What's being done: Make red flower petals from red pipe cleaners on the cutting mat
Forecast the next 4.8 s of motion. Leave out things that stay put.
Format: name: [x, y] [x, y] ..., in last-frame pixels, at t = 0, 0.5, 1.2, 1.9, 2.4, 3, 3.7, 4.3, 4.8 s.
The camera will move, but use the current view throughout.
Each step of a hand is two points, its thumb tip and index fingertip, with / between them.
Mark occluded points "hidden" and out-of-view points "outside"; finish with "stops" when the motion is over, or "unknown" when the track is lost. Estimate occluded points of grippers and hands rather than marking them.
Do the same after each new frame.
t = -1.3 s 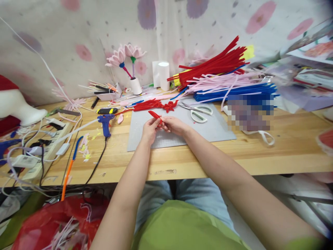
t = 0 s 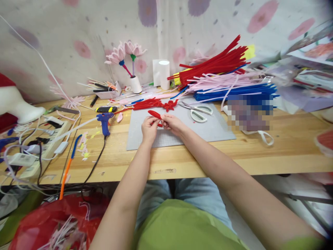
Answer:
red pipe cleaner petal: [156, 115] [157, 112] [162, 113] [167, 116] [166, 116] [159, 114] [157, 114] [156, 115] [166, 115]
left hand: [160, 120]/[161, 120] [161, 115]/[161, 116] [164, 117]/[164, 118] [169, 121]/[168, 122] [166, 120]/[165, 121] [162, 118]/[163, 119] [160, 117]/[160, 119] [159, 118]/[158, 119] [167, 122]/[160, 118]
right hand: [159, 116]/[164, 121] [161, 115]/[162, 120] [164, 120]/[161, 115] [167, 116]/[167, 117] [163, 117]/[165, 117] [160, 121]/[161, 123] [162, 118]/[164, 120] [160, 117]/[162, 117] [162, 120]/[164, 122]

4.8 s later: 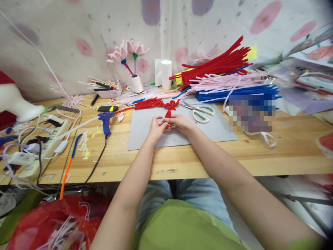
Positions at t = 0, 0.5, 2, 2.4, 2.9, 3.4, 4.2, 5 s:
right hand: [164, 119]/[166, 122] [163, 120]/[165, 121] [166, 114]/[167, 118] [164, 116]/[166, 118] [165, 120]/[165, 119] [166, 120]/[168, 113] [166, 113]/[172, 110] [166, 115]/[169, 113]

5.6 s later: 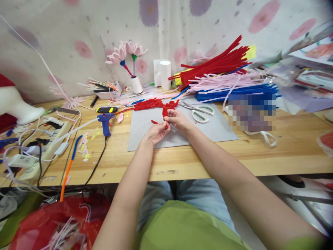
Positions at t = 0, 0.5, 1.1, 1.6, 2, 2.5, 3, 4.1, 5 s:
red pipe cleaner petal: [165, 114] [167, 119] [167, 122] [166, 122] [161, 121] [154, 120] [154, 119] [159, 123] [160, 122]
left hand: [166, 123]/[168, 123] [169, 124]/[167, 125] [169, 126]/[168, 127] [168, 126]/[166, 128] [165, 120]/[163, 122] [160, 115]/[158, 118] [161, 115]/[161, 119] [160, 117]/[159, 118] [162, 122]/[159, 117]
right hand: [164, 119]/[165, 115] [166, 114]/[168, 116] [166, 115]/[171, 119] [170, 109]/[170, 118] [165, 117]/[168, 121] [160, 117]/[164, 122] [161, 117]/[164, 122] [162, 123]/[165, 124] [161, 124]/[163, 124]

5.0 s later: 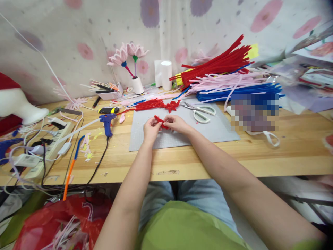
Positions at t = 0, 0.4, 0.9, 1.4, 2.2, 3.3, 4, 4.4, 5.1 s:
red pipe cleaner petal: [161, 122] [162, 121] [164, 121] [165, 122] [161, 123] [160, 121] [158, 119] [157, 116] [163, 120]
left hand: [163, 122]/[160, 117] [163, 123]/[160, 116] [164, 121]/[163, 118] [168, 121]/[166, 121] [165, 123]/[163, 124] [160, 116]/[158, 117] [160, 115]/[160, 119] [155, 112]/[160, 117] [163, 121]/[163, 121]
right hand: [162, 124]/[165, 124] [164, 124]/[165, 124] [163, 125]/[166, 120] [166, 120]/[169, 120] [165, 121]/[167, 123] [162, 117]/[165, 121] [158, 121]/[159, 125] [157, 123]/[159, 124] [163, 119]/[165, 120]

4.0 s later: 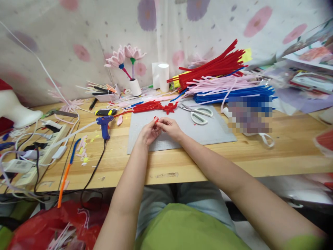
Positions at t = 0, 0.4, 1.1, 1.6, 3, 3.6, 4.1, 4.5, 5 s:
red pipe cleaner petal: [157, 122] [155, 118] [161, 122] [160, 122] [162, 121] [161, 121] [162, 123] stops
left hand: [158, 117]/[158, 121] [153, 114]/[158, 119] [161, 123]/[161, 123] [154, 120]/[154, 122] [162, 123]/[161, 126] [161, 124]/[160, 126] [161, 125]/[159, 129] [162, 122]/[162, 126] [161, 122]/[158, 127]
right hand: [156, 123]/[157, 127] [155, 125]/[157, 126] [161, 121]/[163, 122] [162, 119]/[166, 118] [163, 124]/[163, 120] [161, 124]/[163, 120] [162, 120]/[164, 121] [163, 118]/[166, 121] [166, 121]/[170, 123]

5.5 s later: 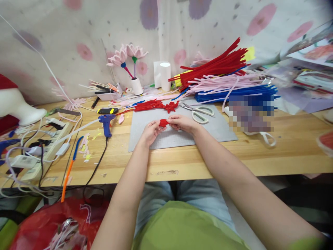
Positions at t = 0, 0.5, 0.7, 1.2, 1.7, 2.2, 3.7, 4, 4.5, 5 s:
left hand: [162, 120]/[159, 126] [167, 123]/[166, 126] [167, 123]/[165, 126] [168, 122]/[166, 126] [165, 122]/[165, 126] [158, 119]/[157, 119] [161, 118]/[163, 123] [156, 117]/[156, 124] [162, 119]/[162, 122] [167, 123]/[168, 126]
right hand: [167, 121]/[172, 123] [164, 120]/[166, 120] [164, 121]/[166, 120] [167, 115]/[169, 119] [165, 116]/[171, 122] [164, 122]/[170, 126] [166, 115]/[169, 117] [163, 123]/[165, 126] [161, 122]/[163, 125] [165, 117]/[167, 118]

